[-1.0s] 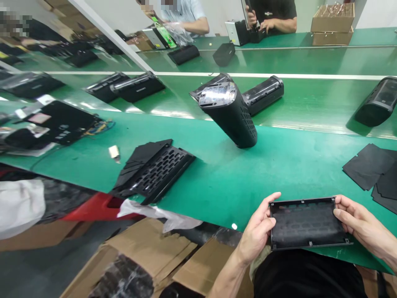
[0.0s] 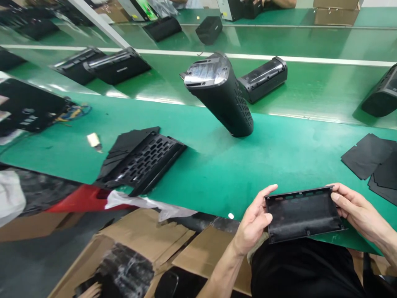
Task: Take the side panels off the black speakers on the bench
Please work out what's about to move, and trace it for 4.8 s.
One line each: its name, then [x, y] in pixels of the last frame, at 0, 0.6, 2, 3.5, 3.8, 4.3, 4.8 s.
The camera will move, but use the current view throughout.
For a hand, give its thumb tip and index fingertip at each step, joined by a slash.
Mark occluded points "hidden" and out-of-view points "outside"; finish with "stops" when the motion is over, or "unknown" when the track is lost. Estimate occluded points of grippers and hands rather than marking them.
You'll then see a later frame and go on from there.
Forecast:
black perforated side panel with cloth lining: [303, 214] [291, 226] [262, 192] [274, 182] hidden hidden hidden
black speaker: [382, 93] [382, 93] [321, 162] [278, 169] [300, 178] [309, 186] [304, 177]
left hand: [271, 217]/[275, 187] [274, 183]/[296, 209] [232, 190]/[269, 174] [243, 198]/[264, 151] [227, 216]/[225, 145] [261, 217]/[249, 147] [255, 220]/[257, 152]
right hand: [330, 192]/[328, 195] [316, 184]/[318, 194] [323, 160]/[318, 138] [291, 208]/[322, 166] [315, 202]/[330, 163] [340, 205]/[345, 162] [325, 190]/[331, 148]

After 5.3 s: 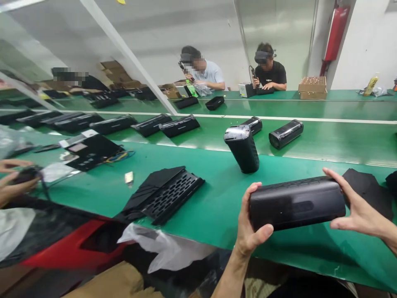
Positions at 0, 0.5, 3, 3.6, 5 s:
black perforated side panel with cloth lining: [294, 185] hidden [366, 127] stops
black speaker: [297, 204] [305, 208] [364, 131] stops
black perforated side panel: [174, 197] [174, 197] [315, 246] [308, 245] [308, 245]
black cloth sheet: hidden hidden [350, 182] [349, 180] [313, 198]
left hand: [272, 228]/[258, 188] [272, 197]/[273, 187] [328, 252]/[322, 236] [348, 214]/[347, 197] [304, 186]/[307, 190]
right hand: [326, 221]/[326, 174] [325, 198]/[320, 193] [344, 189]/[344, 195] [360, 160]/[357, 166] [347, 183]/[351, 181]

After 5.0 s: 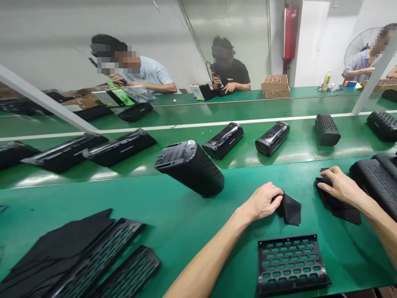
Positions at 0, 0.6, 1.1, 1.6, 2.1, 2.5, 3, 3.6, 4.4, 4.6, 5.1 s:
black perforated side panel: [292, 263] [292, 263] [297, 266] [295, 263] [301, 266] [302, 264] [300, 267] [295, 261] [270, 227] [267, 224] [287, 213]
black cloth sheet: [290, 209] [282, 218] [297, 271] [298, 272] [300, 267] [300, 266] [301, 278] [290, 264] [251, 205] [247, 202] [277, 189]
left hand: [279, 198]/[282, 201] [290, 198]/[284, 199] [269, 259]/[275, 263] [270, 257]/[266, 237] [269, 254]/[269, 246] [266, 252]/[267, 254] [271, 266]/[265, 266] [256, 249]/[258, 256] [215, 192]/[232, 203] [207, 191]/[224, 201] [243, 181]/[250, 193]
right hand: [320, 183]/[323, 180] [294, 197]/[297, 205] [312, 259]/[325, 266] [316, 244]/[319, 228] [316, 237]/[317, 238] [317, 235]/[320, 241] [315, 243]/[314, 240] [305, 231]/[306, 233] [278, 179]/[290, 195] [277, 174]/[287, 191] [298, 163]/[306, 180]

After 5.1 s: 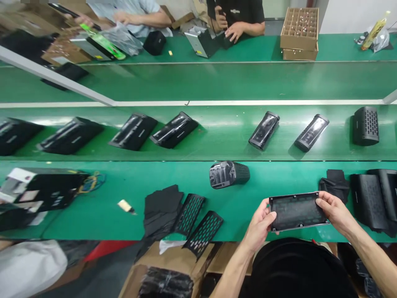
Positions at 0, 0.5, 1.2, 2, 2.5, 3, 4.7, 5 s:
black perforated side panel: [298, 211] [293, 217] [286, 222] [289, 219] [287, 217] [285, 214] [270, 195] [274, 199]
black cloth sheet: [298, 212] [293, 218] [286, 223] [289, 220] [287, 218] [285, 215] [270, 195] [274, 199]
left hand: [279, 211]/[278, 204] [271, 207]/[269, 213] [268, 223]/[268, 208] [270, 222]/[270, 204] [268, 221]/[269, 203] [265, 220]/[268, 203] [257, 178]/[285, 184] [256, 186]/[286, 190]
right hand: [315, 199]/[316, 200] [311, 204]/[311, 205] [306, 213]/[306, 204] [309, 212]/[308, 209] [306, 207]/[305, 207] [305, 203]/[301, 203] unknown

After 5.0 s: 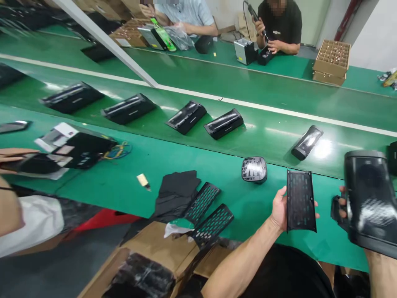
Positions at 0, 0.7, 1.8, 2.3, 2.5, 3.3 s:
black speaker: hidden [332, 201] [334, 181] [363, 200] [363, 201] [323, 208]
black perforated side panel: [301, 200] [319, 186] hidden hidden hidden [324, 206]
left hand: [285, 185]/[312, 194] [292, 191]/[331, 190] [302, 178]/[324, 174] [318, 215]/[331, 143] [330, 210]/[337, 153] [306, 210]/[309, 221]

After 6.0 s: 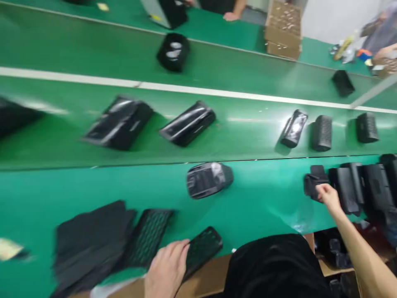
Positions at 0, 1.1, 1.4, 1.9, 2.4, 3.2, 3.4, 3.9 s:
black perforated side panel: [200, 251] [279, 215] [279, 215] [279, 215] [279, 215] [277, 215] [278, 216] [284, 216]
black cloth sheet: [315, 185] [319, 182] [317, 189] [280, 175] [286, 208] [277, 216] [278, 217] [285, 217]
left hand: [213, 225]/[211, 219] [306, 179]/[304, 178] [311, 178]/[312, 177] [275, 166]/[272, 170] [283, 215]/[287, 216] [263, 212]/[264, 205] [266, 208]/[264, 209] [270, 205]/[266, 202]
right hand: [316, 188]/[318, 186] [319, 183]/[317, 189] [326, 181]/[321, 188] [318, 175]/[318, 178] [298, 185]/[286, 199] [291, 205]/[294, 200] [290, 202]/[291, 202] [301, 208]/[299, 207]

